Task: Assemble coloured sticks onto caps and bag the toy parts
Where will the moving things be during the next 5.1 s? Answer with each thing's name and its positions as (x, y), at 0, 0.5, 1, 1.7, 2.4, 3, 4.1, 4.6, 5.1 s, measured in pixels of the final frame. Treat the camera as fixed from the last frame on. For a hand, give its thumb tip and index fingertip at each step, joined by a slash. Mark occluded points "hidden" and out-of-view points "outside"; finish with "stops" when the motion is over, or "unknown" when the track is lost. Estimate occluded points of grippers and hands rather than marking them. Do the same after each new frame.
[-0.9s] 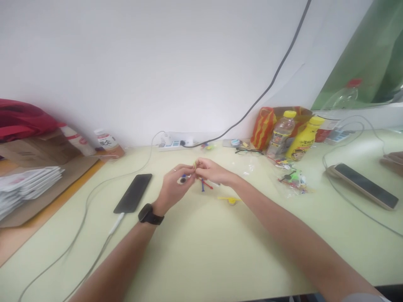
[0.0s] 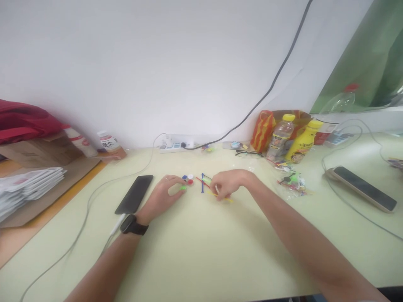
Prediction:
yellow cap: (227, 197) (192, 183) (194, 194) (191, 191) (189, 189) (189, 189) (187, 189) hidden hidden
green stick: (207, 180) hidden hidden hidden (197, 189) (196, 187) hidden hidden hidden
yellow stick: (222, 196) (193, 179) (202, 174) (203, 179) (198, 187) (197, 186) hidden (192, 183) (192, 183)
blue stick: (203, 183) (203, 183) (203, 183) (201, 181) (194, 187) (194, 186) hidden (194, 183) (194, 183)
red stick: (205, 183) (205, 183) (205, 183) (203, 187) (192, 188) (193, 188) hidden (192, 188) (192, 188)
clear plastic bag: (243, 165) (243, 165) (243, 165) (243, 165) (243, 165) (243, 165) (243, 165) (243, 167) (241, 150)
left hand: (185, 189)/(187, 184) (192, 191)/(194, 184) (194, 198)/(197, 195) (191, 189)/(193, 176) (197, 199)/(192, 173) (195, 196)/(191, 174) (193, 195)/(188, 174) (198, 198)/(202, 186) (196, 199)/(199, 189)
right hand: (220, 204)/(220, 198) (194, 186)/(193, 182) (201, 179)/(199, 175) (201, 184)/(202, 181) (198, 182)/(195, 177) (197, 183)/(194, 180) (193, 186)/(189, 185) (228, 176)/(230, 167) (242, 148)/(239, 145)

